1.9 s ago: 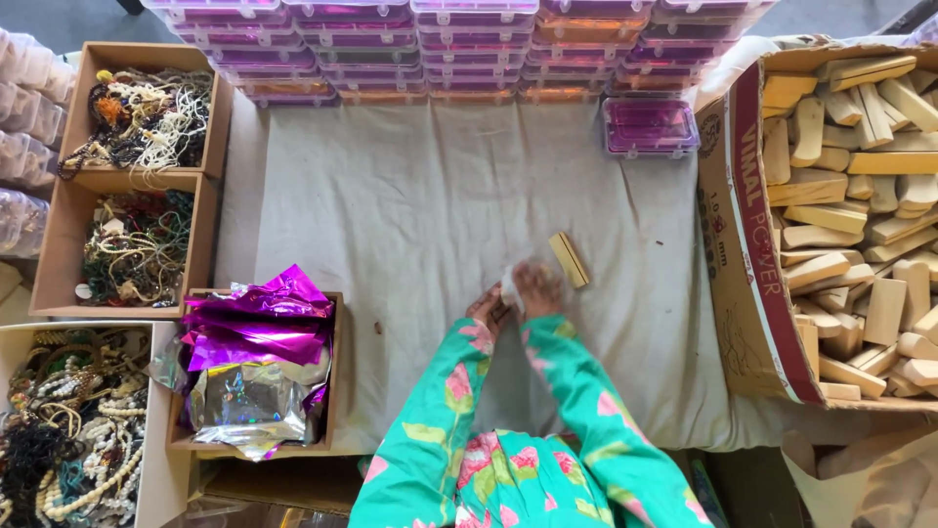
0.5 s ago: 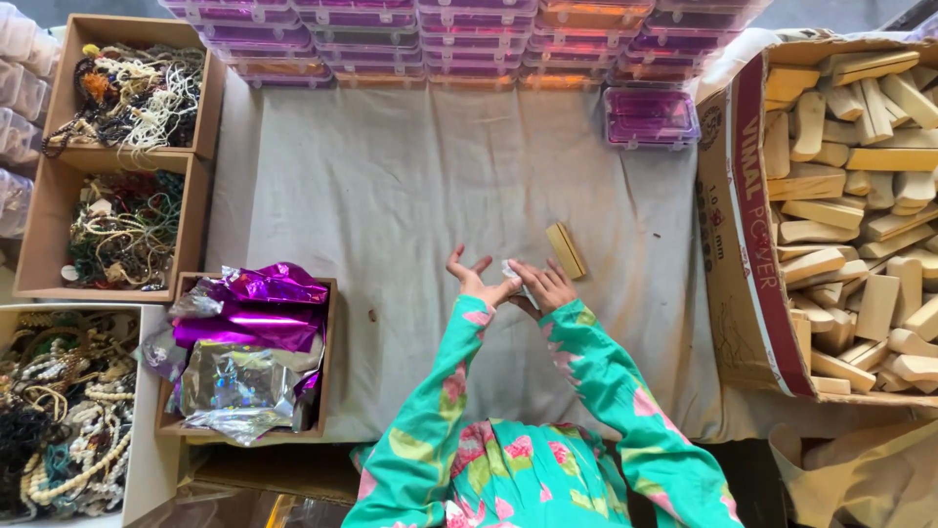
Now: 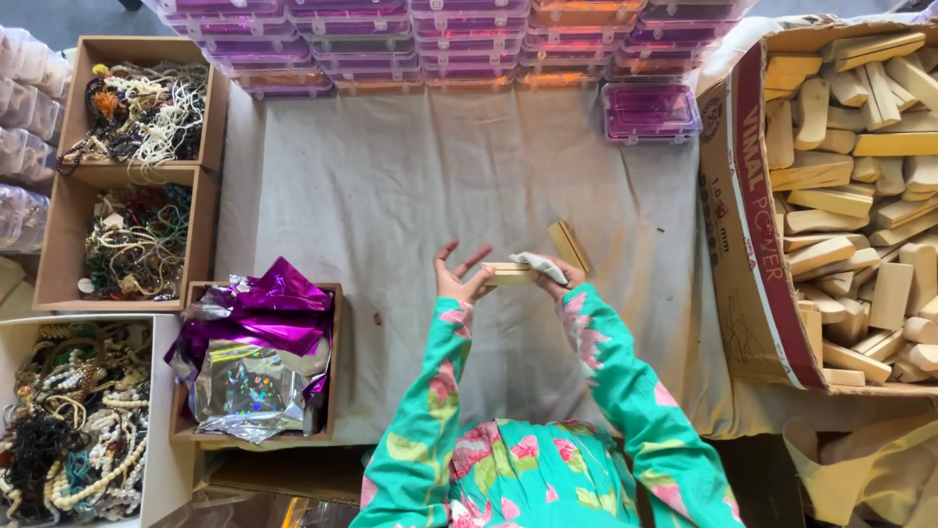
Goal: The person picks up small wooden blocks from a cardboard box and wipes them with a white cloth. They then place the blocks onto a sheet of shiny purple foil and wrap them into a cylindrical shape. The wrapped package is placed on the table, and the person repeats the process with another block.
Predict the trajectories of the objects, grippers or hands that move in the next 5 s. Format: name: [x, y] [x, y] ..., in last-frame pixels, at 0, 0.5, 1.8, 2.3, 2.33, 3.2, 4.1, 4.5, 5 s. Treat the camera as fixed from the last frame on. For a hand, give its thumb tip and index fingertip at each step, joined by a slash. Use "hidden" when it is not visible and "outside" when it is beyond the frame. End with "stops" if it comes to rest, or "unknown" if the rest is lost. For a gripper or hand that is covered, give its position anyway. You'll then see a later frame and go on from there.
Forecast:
small wooden block: [507, 273] [531, 269] [534, 263] [510, 262] [507, 265] [490, 265] [511, 271] [533, 246] [526, 261]
small wooden block: [569, 246] [569, 246] [569, 246] [569, 246] [569, 246] [566, 240] [525, 269] [537, 255] [526, 270]
white wiping cloth: [541, 267] [532, 241] [517, 260] [541, 278] [539, 282] [621, 236] stops
left hand: [492, 269]/[457, 242] [540, 305]/[507, 251] [535, 299]/[500, 250] [515, 281]/[507, 260] [512, 278]/[505, 260] [491, 267]/[485, 262] [522, 281]/[500, 264] [525, 271]/[511, 232] [505, 287]/[510, 249]
right hand: [524, 281]/[521, 260] [542, 251]/[517, 253] [544, 257]/[521, 265] [530, 276]/[523, 280] [528, 277]/[523, 281] [568, 260]/[575, 232] [528, 293]/[537, 264] [558, 289]/[571, 266] [541, 316]/[547, 295]

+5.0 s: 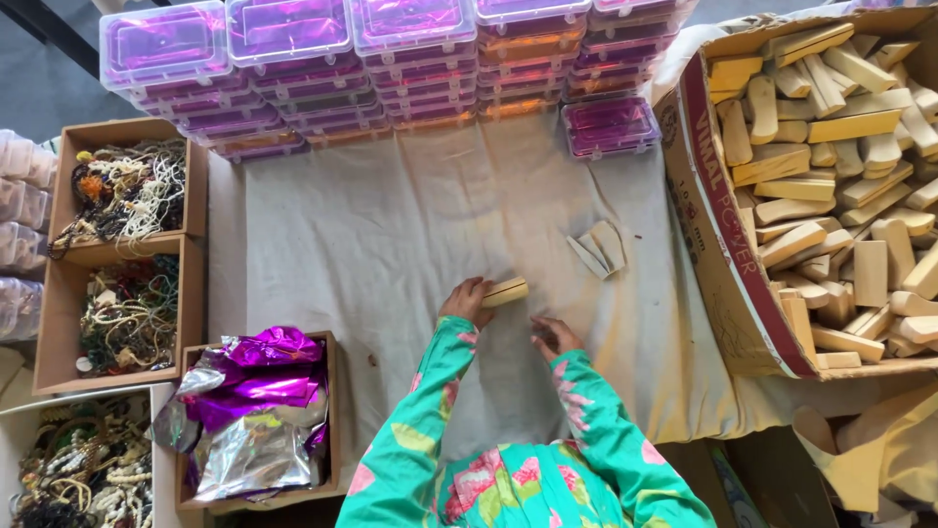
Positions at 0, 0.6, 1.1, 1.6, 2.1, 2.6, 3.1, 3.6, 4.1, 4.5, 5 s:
purple and silver foil sheet: [259, 452] [259, 452] [259, 452] [259, 452] [259, 452] [259, 452] [226, 432] [235, 443] [229, 452] [253, 441] [248, 444]
left hand: [491, 315]/[490, 278] [482, 311]/[482, 287] [486, 305]/[475, 274] [487, 306]/[475, 277] [485, 321]/[444, 278] [267, 480]/[264, 481] [289, 374]/[253, 352] [311, 413]/[270, 408] [333, 413]/[268, 400] [237, 463]/[220, 461] [225, 487]/[191, 493]
right hand: [531, 338]/[534, 317] [524, 301]/[508, 276] [529, 300]/[514, 273] [528, 302]/[515, 275] [527, 312]/[540, 252] [434, 388]/[418, 374] [424, 397]/[405, 389] [401, 410]/[388, 405] [381, 423]/[357, 415] [318, 443]/[295, 432] [314, 439]/[275, 398]

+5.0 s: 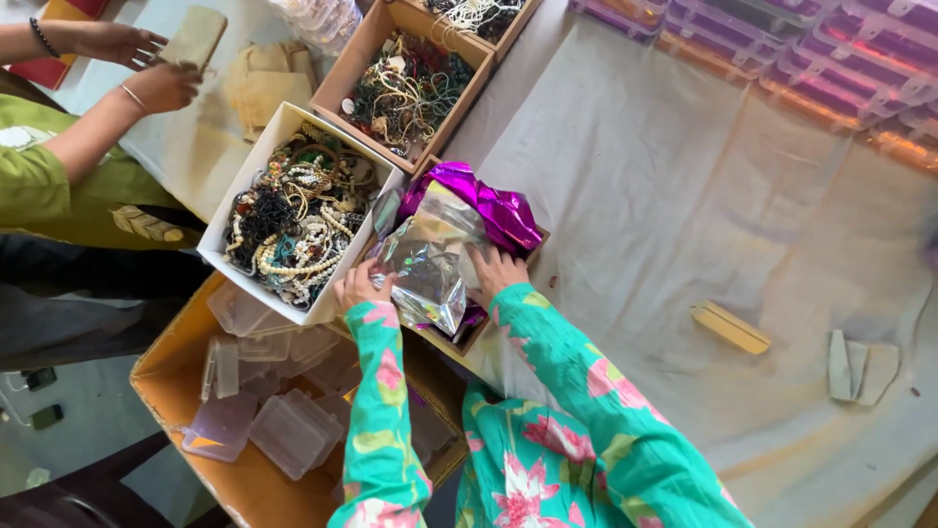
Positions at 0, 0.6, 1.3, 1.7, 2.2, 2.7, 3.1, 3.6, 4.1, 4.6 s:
purple and silver foil sheet: [429, 261] [437, 270] [424, 259] [337, 272] [555, 256] [664, 326] [688, 342] [706, 311] [707, 302] [613, 285]
left hand: [396, 277]/[374, 262] [402, 270]/[389, 260] [391, 271]/[360, 247] [334, 287]/[287, 264] [615, 321]/[623, 305] [692, 405]/[696, 367] [676, 368]/[669, 326] [694, 399]/[704, 377] [659, 374]/[664, 365] [653, 354]/[656, 330]
right hand: [471, 297]/[470, 243] [471, 297]/[469, 243] [469, 290]/[473, 238] [467, 291]/[467, 236] [618, 346]/[611, 329] [698, 384]/[659, 371] [697, 376]/[679, 360] [736, 372]/[737, 363] [774, 363]/[762, 352] [719, 353]/[735, 322]

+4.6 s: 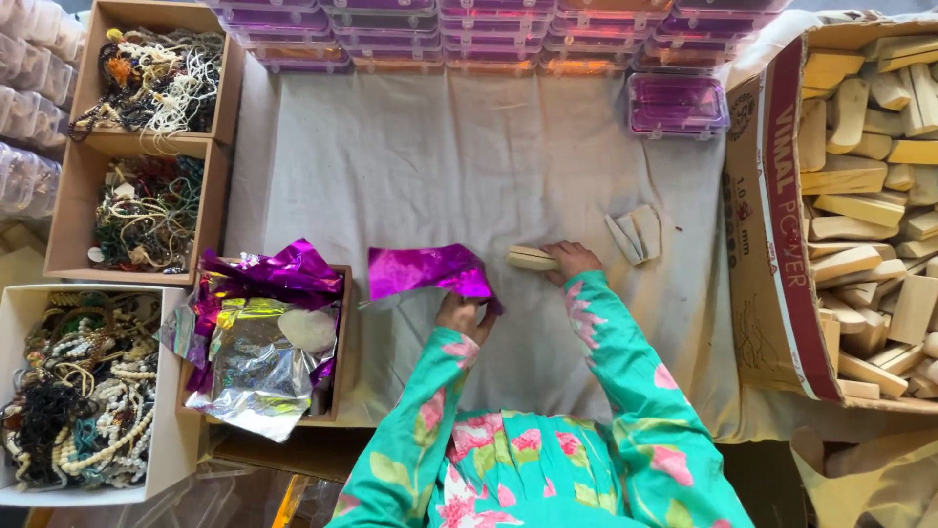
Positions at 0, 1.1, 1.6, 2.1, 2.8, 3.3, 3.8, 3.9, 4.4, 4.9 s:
small wooden block: [533, 254] [544, 250] [534, 254] [546, 268] [549, 270] [545, 271] stops
small wooden block: [531, 264] [539, 260] [531, 264] [542, 278] [548, 281] [545, 283] stops
purple and silver foil sheet: [432, 274] [537, 223] [541, 229] [541, 230] [541, 230] [531, 222] stops
left hand: [494, 309]/[483, 290] [543, 338]/[544, 289] [515, 329]/[513, 295] [520, 317]/[508, 299] [531, 291]/[536, 258] [534, 297]/[506, 249] [527, 293]/[522, 261] stops
right hand: [546, 276]/[542, 246] [542, 272]/[553, 246] [543, 276]/[545, 246] [555, 288]/[554, 258] stops

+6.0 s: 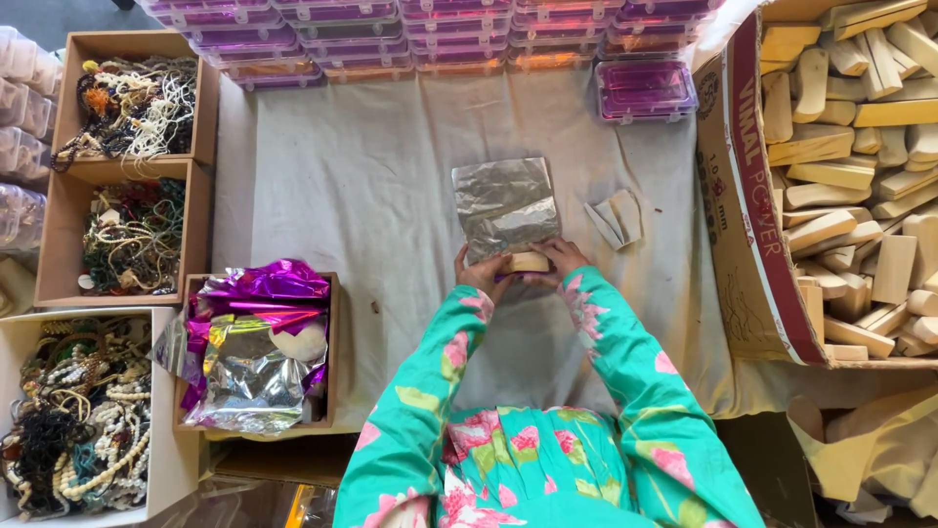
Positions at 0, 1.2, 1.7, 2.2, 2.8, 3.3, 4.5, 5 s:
small wooden block: [526, 258] [523, 256] [515, 258] [507, 260] hidden hidden hidden hidden
left hand: [517, 278]/[510, 258] [513, 277]/[508, 255] [511, 279]/[510, 255] [489, 284]/[484, 262] [513, 282]/[516, 258] [513, 275]/[518, 254] [511, 276]/[514, 238] [508, 272]/[509, 238]

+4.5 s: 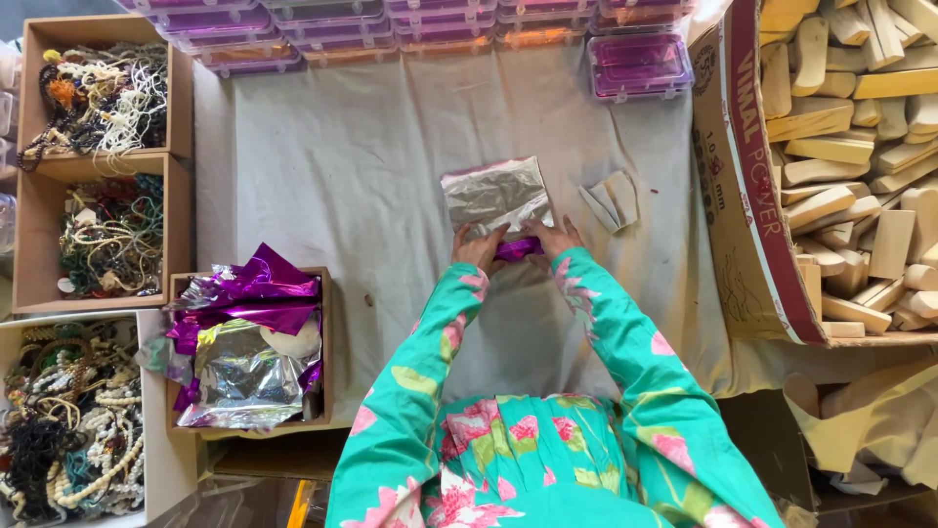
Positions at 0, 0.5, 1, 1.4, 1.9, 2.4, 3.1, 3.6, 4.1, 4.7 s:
purple and silver foil sheet: [500, 205] [498, 205] [492, 206] [492, 205] [492, 204] [492, 203] [492, 209] [492, 212] [494, 219] [500, 238]
left hand: [506, 267]/[507, 228] [502, 263]/[502, 227] [499, 255]/[499, 222] [495, 267]/[491, 220] [498, 268]/[489, 218] [500, 250]/[496, 226] [494, 264]/[492, 231] [493, 260]/[485, 231] [493, 256]/[485, 236] [491, 253]/[478, 237]
right hand: [529, 259]/[523, 221] [519, 260]/[513, 231] [519, 258]/[509, 226] [520, 257]/[509, 224] [520, 257]/[511, 223] [523, 258]/[506, 224] [517, 258]/[514, 223] [519, 255]/[508, 226] [514, 250]/[512, 226] [509, 248]/[511, 227]

